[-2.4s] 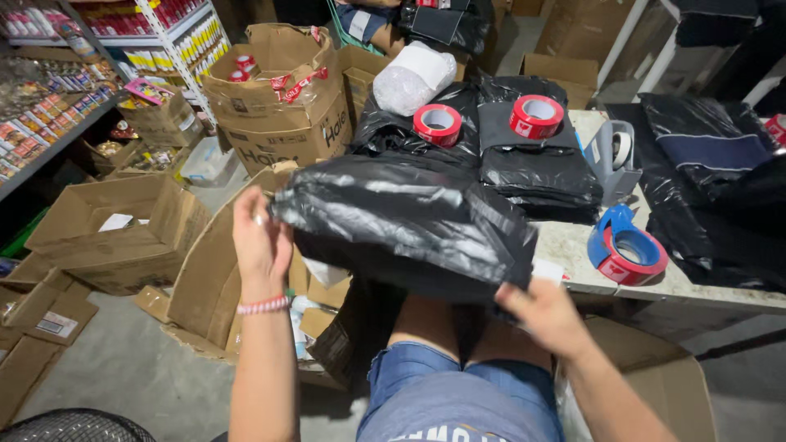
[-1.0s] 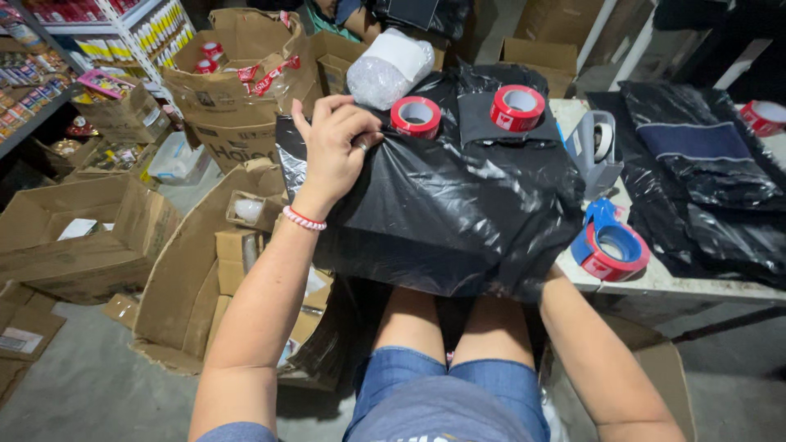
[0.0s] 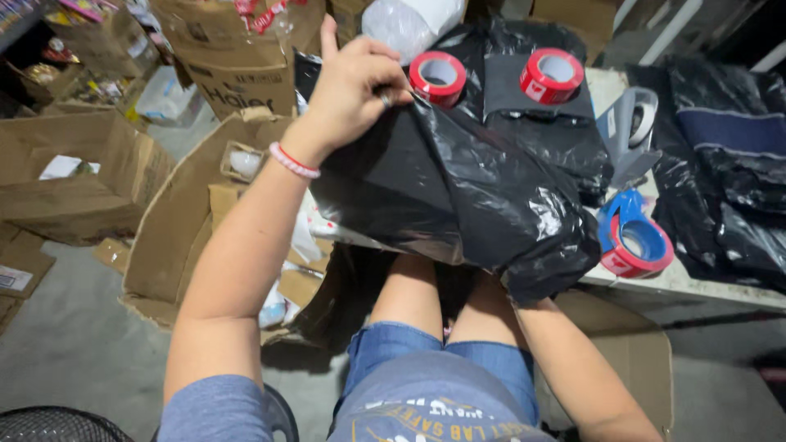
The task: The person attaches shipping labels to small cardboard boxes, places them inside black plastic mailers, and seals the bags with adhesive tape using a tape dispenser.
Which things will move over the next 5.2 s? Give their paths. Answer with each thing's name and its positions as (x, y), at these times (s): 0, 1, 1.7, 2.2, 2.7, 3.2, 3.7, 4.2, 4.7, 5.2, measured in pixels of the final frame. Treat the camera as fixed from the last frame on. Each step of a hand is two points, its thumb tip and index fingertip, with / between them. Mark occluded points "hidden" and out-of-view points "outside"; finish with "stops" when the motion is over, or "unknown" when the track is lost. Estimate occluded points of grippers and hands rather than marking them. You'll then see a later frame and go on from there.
box in black plastic mailer: (436, 190) (450, 189) (440, 183) (432, 184) (419, 193) (418, 190) (430, 187) (440, 193) stops
left hand: (407, 100)/(400, 92) (387, 96)/(380, 94) (365, 90)/(378, 81) (346, 94)/(349, 85) (367, 106)/(362, 104) (378, 113)/(379, 104) (405, 163)/(384, 129) (411, 183)/(402, 121) (443, 183)/(433, 117) (444, 181)/(435, 116)
right hand: (521, 192)/(493, 184) (695, 143)/(692, 151) (459, 134)/(466, 102) (451, 127)/(459, 124) (470, 155)/(481, 158) (474, 164)/(488, 164) (486, 173)/(499, 173) (648, 139)/(653, 148) (650, 139)/(648, 148) (656, 167)/(668, 165)

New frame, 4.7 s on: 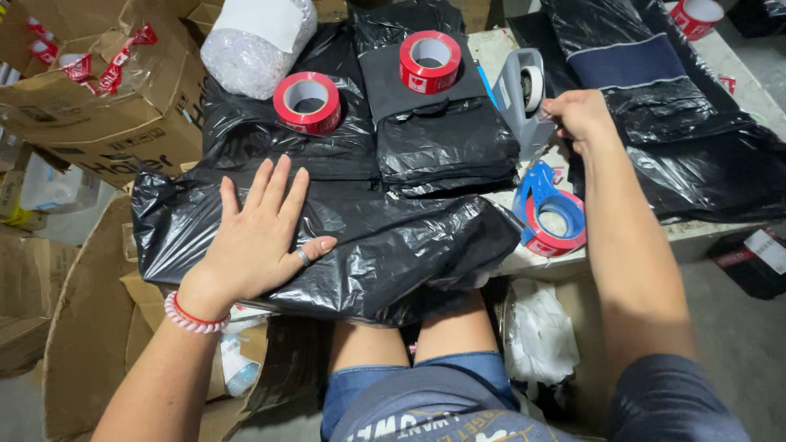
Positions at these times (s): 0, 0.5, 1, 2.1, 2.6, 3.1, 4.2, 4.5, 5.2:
box in black plastic mailer: (329, 248) (330, 249) (319, 244) (312, 233) (310, 246) (305, 250) (304, 239) (301, 242) (311, 247)
left hand: (332, 244)/(298, 172) (332, 240)/(300, 170) (348, 241)/(309, 170) (388, 228)/(330, 191) (446, 254)/(400, 195) (441, 253)/(402, 194) (442, 240)/(413, 190) (459, 249)/(440, 197) (339, 245)/(330, 240)
right hand: (546, 100)/(547, 110) (560, 128)/(570, 123) (266, 134)/(206, 100) (539, 114)/(561, 114) (534, 108)/(538, 120) (549, 123)/(558, 126) (347, 173)/(347, 167) (348, 169)/(340, 163) (351, 200)/(348, 187)

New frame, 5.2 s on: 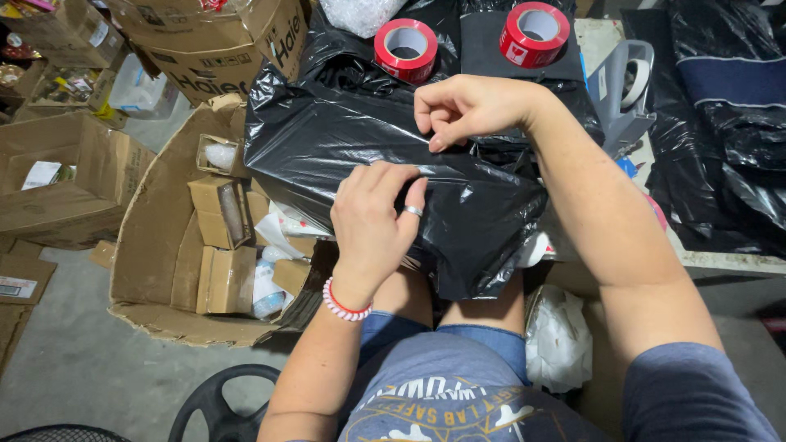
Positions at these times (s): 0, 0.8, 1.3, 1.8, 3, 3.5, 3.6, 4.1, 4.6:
box in black plastic mailer: (387, 182) (389, 176) (374, 222) (384, 176) (382, 195) (392, 211) (391, 214) (391, 223) (393, 197)
left hand: (422, 182)/(414, 175) (437, 218)/(419, 189) (349, 298)/(355, 254) (364, 249)/(339, 200) (357, 362)/(345, 368) (358, 391)/(345, 398) (362, 398)/(349, 404) (365, 354)/(368, 338) (408, 318)/(432, 298)
right hand: (432, 147)/(431, 134) (446, 140)/(437, 137) (441, 188)/(419, 170) (409, 203)/(415, 162) (462, 318)/(472, 286) (392, 388)/(394, 376) (389, 400)/(399, 388) (411, 418)/(389, 391) outside/(409, 428)

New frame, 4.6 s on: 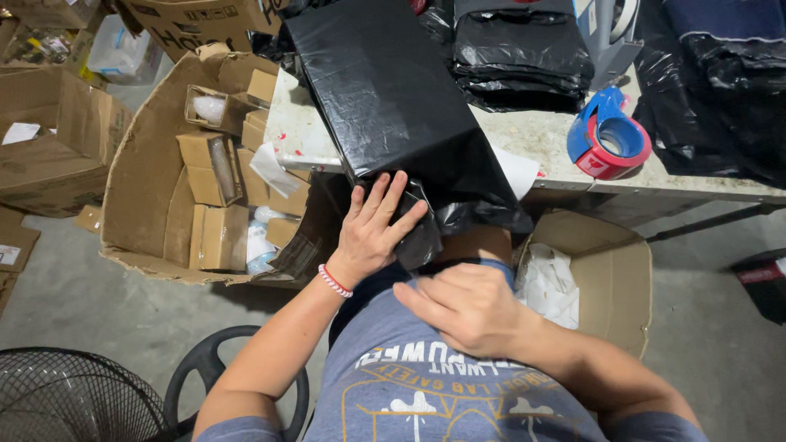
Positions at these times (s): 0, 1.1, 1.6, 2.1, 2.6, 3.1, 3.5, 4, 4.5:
box in black plastic mailer: (387, 104) (381, 98) (378, 92) (382, 97) (379, 94) (378, 95) (414, 95) (439, 38) (437, 63)
left hand: (402, 228)/(424, 202) (369, 224)/(358, 218) (319, 164)/(328, 166) (322, 170)/(313, 163) (382, 209)/(334, 186) (334, 162)/(328, 143) (309, 39)/(301, 1) outside outside/(372, 12)
right hand: (432, 318)/(403, 287) (514, 179)/(509, 171) (483, 118)/(469, 100) (470, 118)/(465, 102) (468, 152)/(477, 120) (453, 113)/(444, 101) (509, 47)/outside outside (467, 61)/(463, 54)

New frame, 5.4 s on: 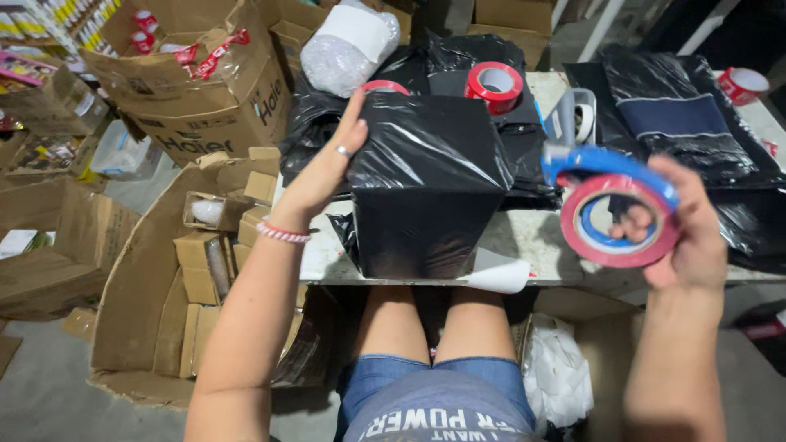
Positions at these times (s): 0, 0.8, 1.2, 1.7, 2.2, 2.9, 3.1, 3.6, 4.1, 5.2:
box in black plastic mailer: (426, 184) (420, 218) (420, 218) (420, 218) (420, 218) (459, 177) (475, 179) (452, 175) (450, 181) (461, 206)
blue tape dispenser with red tape: (614, 206) (616, 235) (595, 202) (528, 81) (525, 90) (566, 186) (568, 209) (553, 205) (614, 211) (610, 225)
left hand: (366, 125)/(368, 89) (489, 201)/(511, 216) (464, 152)/(461, 176) (283, 92)/(282, 109) (352, 153)/(336, 144) (435, 176)/(423, 107) (469, 169)/(456, 99) (521, 192)/(504, 170) (377, 103)/(366, 79) (445, 248)/(432, 186)
right hand: (683, 201)/(657, 180) (747, 267)/(673, 195) (696, 243)/(669, 168) (577, 54)/(549, 24) (546, 52)/(518, 30) (620, 193)/(594, 161) (615, 209)/(589, 179) (547, 212)/(539, 184) (568, 224)/(582, 194) (417, 318)/(418, 295)

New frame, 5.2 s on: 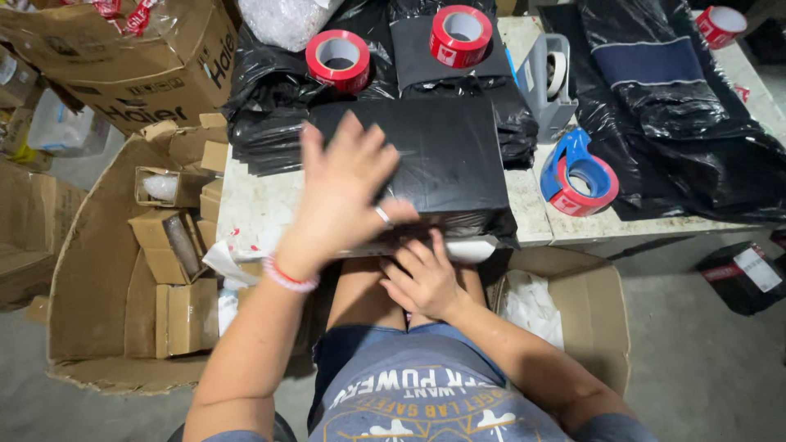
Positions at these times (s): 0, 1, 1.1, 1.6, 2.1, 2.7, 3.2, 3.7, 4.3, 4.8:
box in black plastic mailer: (411, 166) (402, 178) (416, 183) stops
white shipping label: (469, 250) (505, 306) (513, 266) (449, 235) (466, 262) (484, 226) (491, 233) (494, 231) (450, 214) (385, 146)
left hand: (406, 213)/(388, 144) (458, 221)/(454, 182) (456, 239)/(454, 206) (438, 259)/(434, 228) (444, 258)/(439, 256) (474, 298)/(475, 280) (473, 297)/(470, 281) (471, 297)/(464, 279) (341, 221)/(345, 219) (334, 181)/(342, 171)
right hand: (386, 286)/(385, 263) (532, 328)/(511, 305) (536, 302)/(519, 278) (506, 258)/(513, 236) (495, 269)/(500, 254) (488, 285)/(502, 266) (486, 291)/(493, 271) (480, 288)/(490, 275) (492, 240)/(487, 232) (469, 152)/(455, 127)

